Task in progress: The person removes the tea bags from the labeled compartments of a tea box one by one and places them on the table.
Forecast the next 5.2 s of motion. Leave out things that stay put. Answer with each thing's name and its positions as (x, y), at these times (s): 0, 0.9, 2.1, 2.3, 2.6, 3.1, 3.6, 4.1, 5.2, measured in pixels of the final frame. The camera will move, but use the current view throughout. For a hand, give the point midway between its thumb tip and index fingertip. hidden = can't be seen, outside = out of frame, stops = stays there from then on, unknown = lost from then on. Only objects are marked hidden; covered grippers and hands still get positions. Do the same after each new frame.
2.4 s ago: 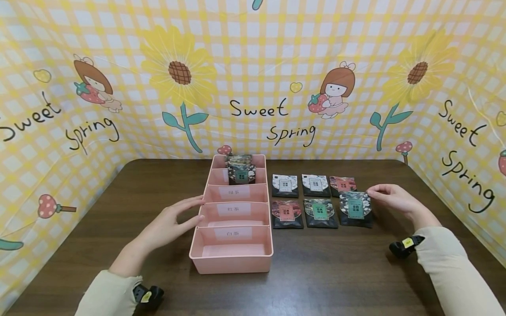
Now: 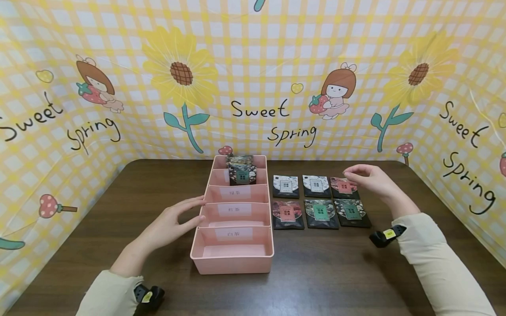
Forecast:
teal-label tea bag: (243, 176) (243, 176) (243, 176) (243, 176) (243, 176) (244, 175) (248, 170) (248, 162) (258, 153)
right hand: (335, 173) (281, 155) (245, 160) (245, 163) (246, 166) (247, 166) (248, 158) (251, 149) (265, 141)

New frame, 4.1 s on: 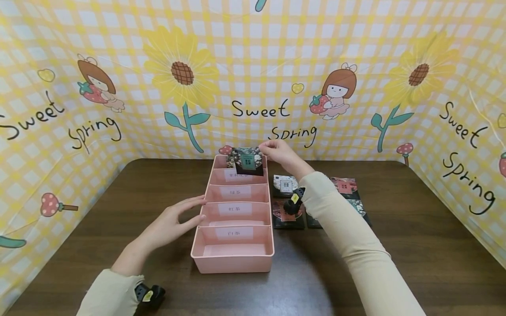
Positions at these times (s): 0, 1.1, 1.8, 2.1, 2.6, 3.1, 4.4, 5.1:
teal-label tea bag: (248, 162) (259, 153) (273, 157) (278, 162) (287, 168) (294, 185) (298, 233) (293, 240)
right hand: (251, 148) (265, 141) (279, 146) (285, 149) (295, 156) (301, 172) (302, 218) (298, 221)

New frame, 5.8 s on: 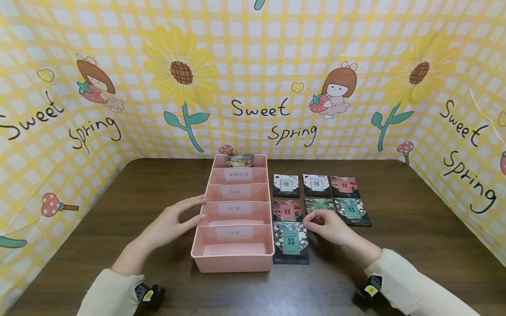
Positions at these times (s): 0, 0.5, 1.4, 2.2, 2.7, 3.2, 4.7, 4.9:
right hand: (294, 222) (293, 226) (292, 216) (280, 174) (262, 154) (249, 143) (241, 154) (241, 155)

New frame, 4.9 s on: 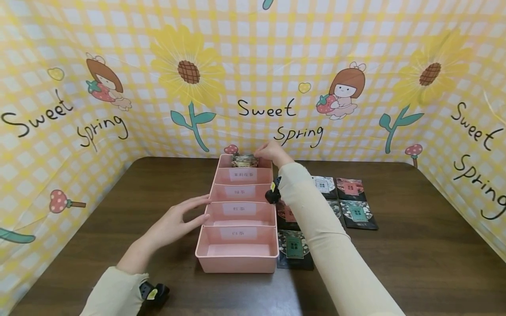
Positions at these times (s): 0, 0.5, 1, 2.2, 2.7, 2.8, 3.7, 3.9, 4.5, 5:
yellow-label tea bag: (244, 163) (244, 163) (242, 163) (248, 154) (252, 154) (254, 155) (279, 170) (287, 176) (308, 195) (320, 208)
right hand: (247, 155) (246, 156) (244, 160) (251, 142) (258, 140) (260, 140) (287, 152) (295, 157) (316, 178) (328, 191)

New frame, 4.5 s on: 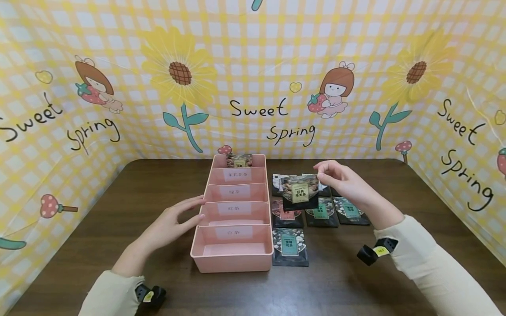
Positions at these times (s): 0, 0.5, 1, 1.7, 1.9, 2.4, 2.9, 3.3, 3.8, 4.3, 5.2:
yellow-label tea bag: (300, 192) (312, 204) (321, 214) (326, 231) (326, 235) (327, 239) (326, 241) stops
right hand: (308, 175) (320, 188) (332, 200) (335, 216) (333, 219) (330, 219) (327, 221) (327, 222) (323, 214) (307, 188) (271, 146)

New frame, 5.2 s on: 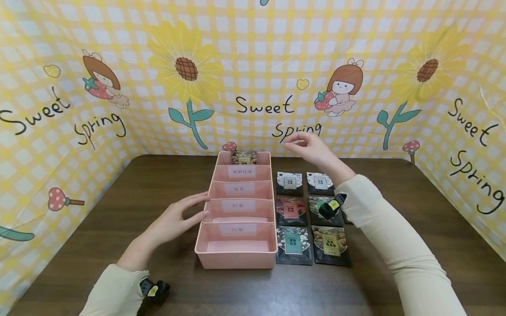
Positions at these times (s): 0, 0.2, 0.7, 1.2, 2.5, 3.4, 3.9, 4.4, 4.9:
yellow-label tea bag: (244, 159) (244, 159) (244, 159) (244, 159) (246, 159) (249, 146) (259, 139) (277, 144) (293, 157)
right hand: (276, 144) (270, 141) (259, 142) (253, 148) (248, 151) (255, 135) (267, 127) (284, 133) (298, 144)

